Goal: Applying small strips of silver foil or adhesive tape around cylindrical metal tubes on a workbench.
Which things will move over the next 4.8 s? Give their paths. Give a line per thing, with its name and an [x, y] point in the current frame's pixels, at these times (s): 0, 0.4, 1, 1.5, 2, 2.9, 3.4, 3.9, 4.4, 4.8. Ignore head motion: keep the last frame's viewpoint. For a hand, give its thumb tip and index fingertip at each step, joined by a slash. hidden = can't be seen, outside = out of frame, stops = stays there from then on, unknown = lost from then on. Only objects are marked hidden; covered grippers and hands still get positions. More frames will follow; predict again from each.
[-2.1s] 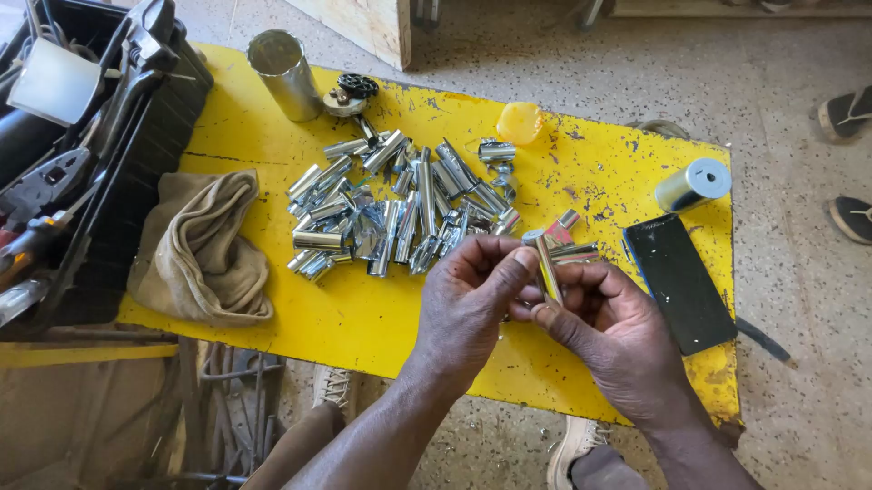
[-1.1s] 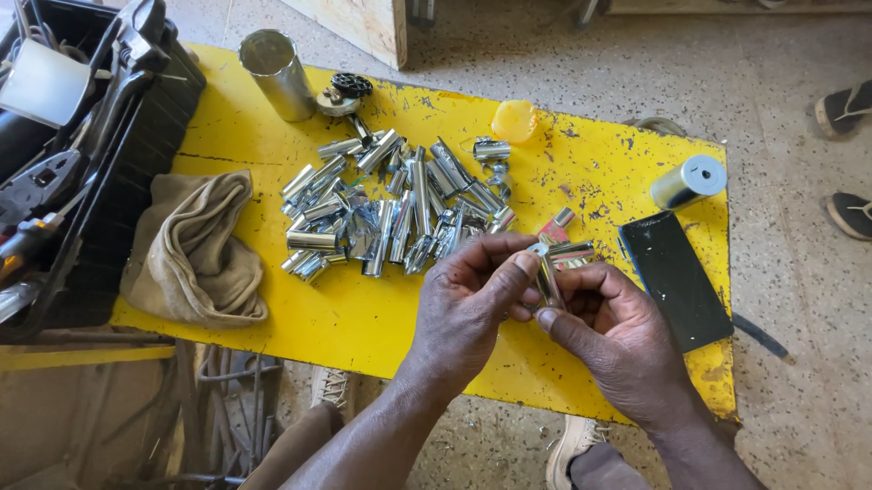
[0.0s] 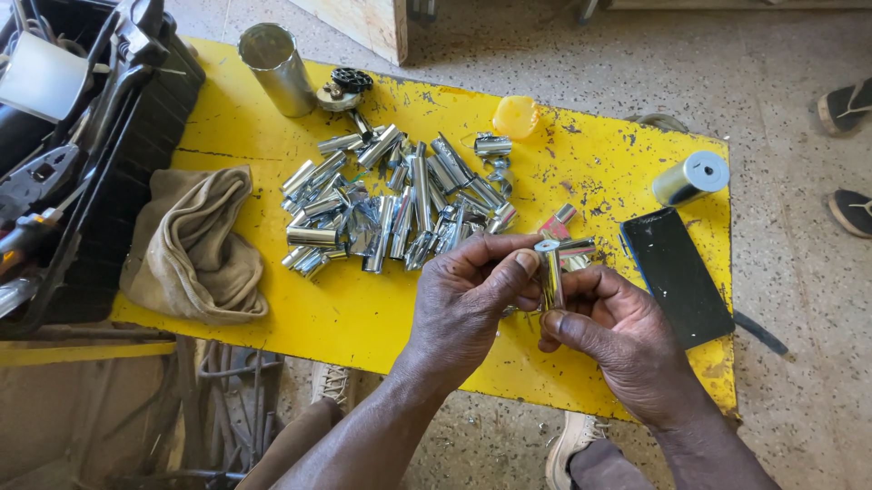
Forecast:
left hand: [524, 260]/[535, 247] [525, 260]/[538, 246] [543, 275]/[545, 261] [534, 270]/[533, 260] [527, 264]/[539, 259] [530, 264]/[533, 270] [538, 264]/[535, 262] stops

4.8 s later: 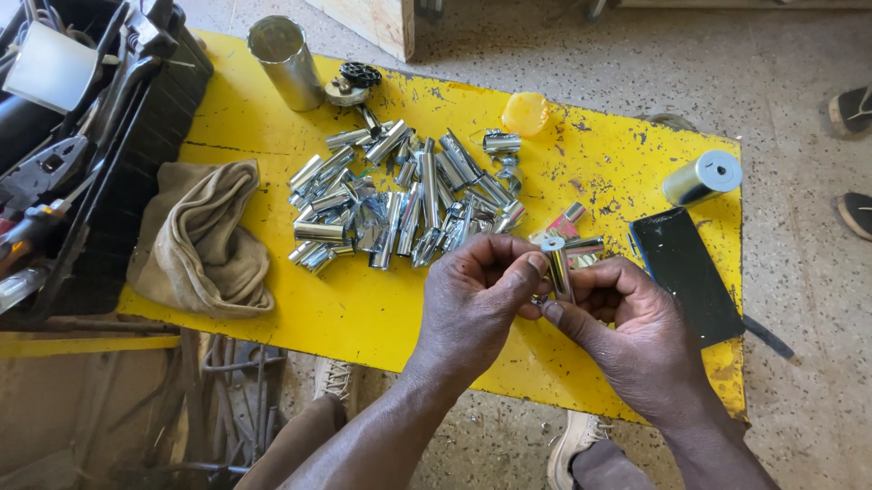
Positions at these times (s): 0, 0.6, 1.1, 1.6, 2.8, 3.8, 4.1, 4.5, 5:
small silver foil-wound cylinder: [559, 271] [554, 274] [548, 284] [558, 289] [565, 276] [570, 257] stops
left hand: [536, 259]/[537, 261] [532, 261]/[529, 270] [520, 264]/[522, 271] [512, 268]/[512, 270] [540, 270]/[523, 270] [571, 302]/[553, 285] [560, 292]/[554, 293] [556, 286]/[550, 294] [535, 277]/[527, 283]
right hand: [555, 312]/[564, 284] [555, 317]/[553, 286] [568, 315]/[550, 283] [587, 292]/[555, 292] [590, 283]/[564, 271] [586, 281]/[576, 265] [588, 277]/[579, 263] [590, 275]/[571, 261] [598, 274]/[569, 262]

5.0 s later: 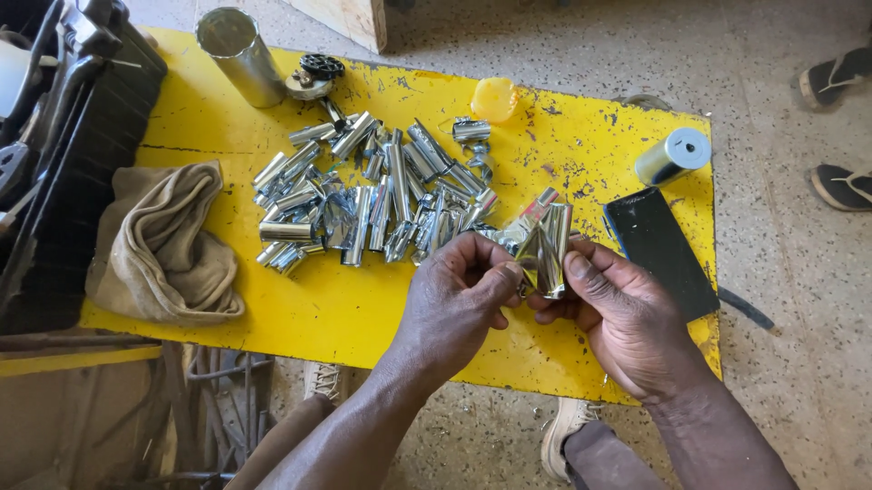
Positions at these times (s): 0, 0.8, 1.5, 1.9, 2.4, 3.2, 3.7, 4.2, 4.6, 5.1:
small silver foil-wound cylinder: [555, 250] [552, 246] [536, 261] [527, 265] [527, 263] [529, 251] [529, 252] [522, 248] [530, 253] [534, 252]
left hand: [516, 268]/[508, 274] [555, 302]/[529, 264] [518, 264]/[515, 264] [519, 265]/[513, 268] [516, 265]/[509, 268] [522, 276]/[512, 277] [523, 274]/[513, 275] [526, 275]/[518, 276] [520, 273]/[511, 274] [516, 270]/[510, 271]
right hand: [579, 262]/[550, 251] [569, 264]/[557, 252] [555, 278]/[532, 260] [565, 271]/[528, 260] [556, 279]/[542, 257] [545, 301]/[536, 285] [547, 293]/[544, 243] [544, 294]/[538, 279] [556, 280]/[548, 273] [538, 298]/[543, 281]

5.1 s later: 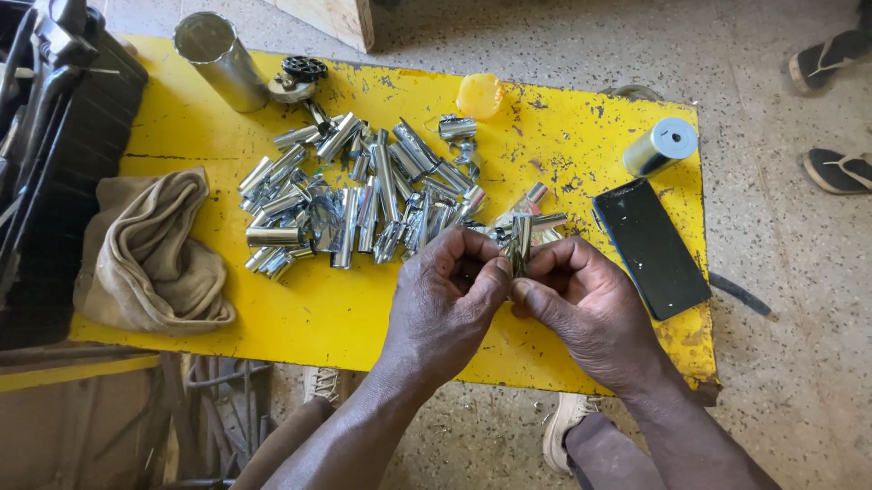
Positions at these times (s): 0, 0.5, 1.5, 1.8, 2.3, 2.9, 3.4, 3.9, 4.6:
small silver foil-wound cylinder: [520, 245] [523, 254] [526, 260] [519, 260] [516, 264] [521, 268] [525, 270] [524, 263] [525, 276]
left hand: [503, 264]/[497, 265] [498, 260]/[490, 267] [495, 250]/[485, 250] [474, 236]/[474, 246] [490, 242]/[487, 243] [488, 238]/[498, 249] [496, 243]/[506, 246] [521, 268]/[508, 264] [493, 260]/[491, 276]
right hand: [526, 291]/[531, 274] [534, 280]/[540, 277] [538, 285]/[548, 279] [538, 281]/[545, 275] [532, 289]/[524, 248] [526, 278]/[523, 254] [533, 279]/[538, 265] [528, 279]/[532, 275] [548, 263]/[548, 279]

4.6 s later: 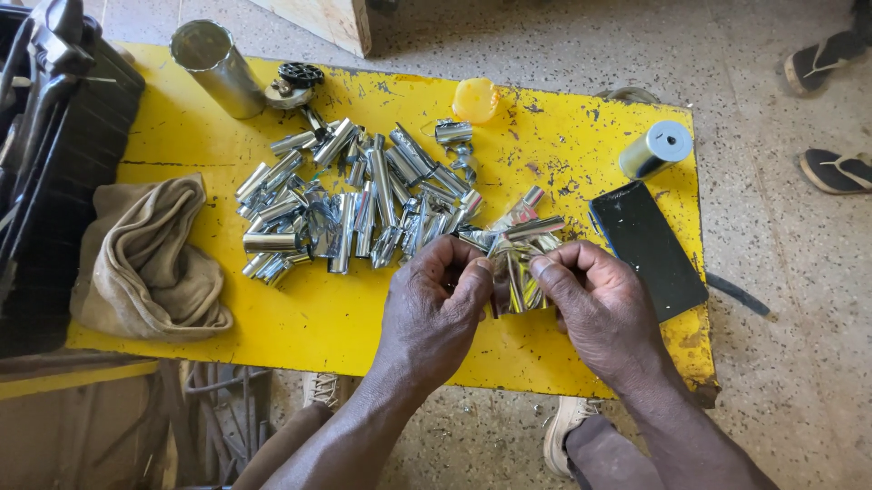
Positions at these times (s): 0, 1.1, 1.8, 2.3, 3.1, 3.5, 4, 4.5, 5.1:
small silver foil-wound cylinder: [519, 279] [531, 282] [539, 276] [524, 266] [542, 280] [547, 276] [566, 274] [575, 272] [601, 261]
curled silver foil strip: [493, 279] [449, 237] [445, 263] stops
crinkled silver foil piece: hidden hidden hidden hidden hidden [514, 277] [481, 260] [473, 264] [489, 278]
left hand: [487, 263]/[486, 279] [422, 238]/[405, 224] [545, 331]/[525, 268] [509, 271]/[502, 269] [516, 272]/[515, 266] [502, 263]/[500, 265] [461, 241]/[455, 228] [432, 224]/[435, 210] [467, 272]/[466, 238]
right hand: [542, 266]/[543, 281] [556, 281]/[559, 290] [568, 270]/[562, 278] [558, 265]/[550, 266] [550, 272]/[546, 264] [568, 254]/[536, 246] [575, 260]/[536, 242] [578, 258]/[546, 241] [618, 248]/[578, 230]

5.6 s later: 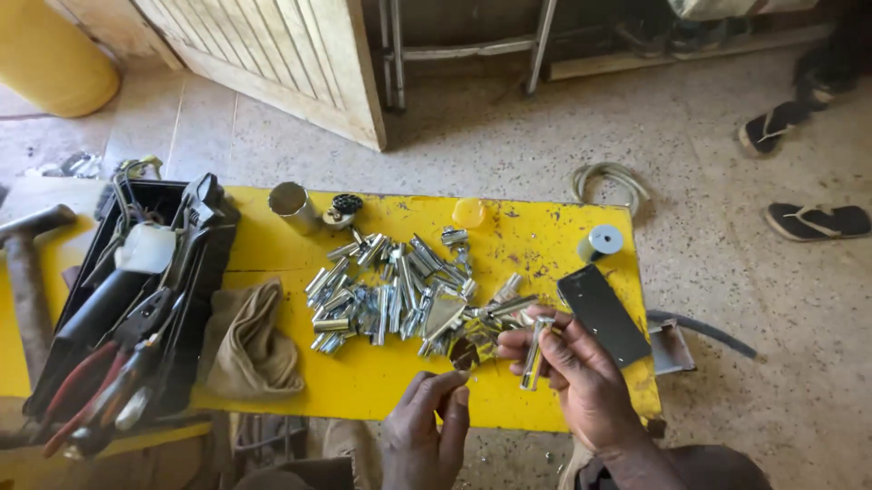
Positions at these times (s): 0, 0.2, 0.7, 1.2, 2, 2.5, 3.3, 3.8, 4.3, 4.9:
small silver foil-wound cylinder: [534, 354] [524, 393] [514, 489] outside outside outside outside outside outside outside
left hand: [462, 392]/[459, 377] [473, 431]/[475, 415] outside outside outside outside outside outside outside outside
right hand: [553, 336]/[531, 317] [548, 367]/[520, 354] [540, 467]/[510, 440] outside/[500, 483] outside/[493, 488] outside/[499, 482] outside outside outside outside

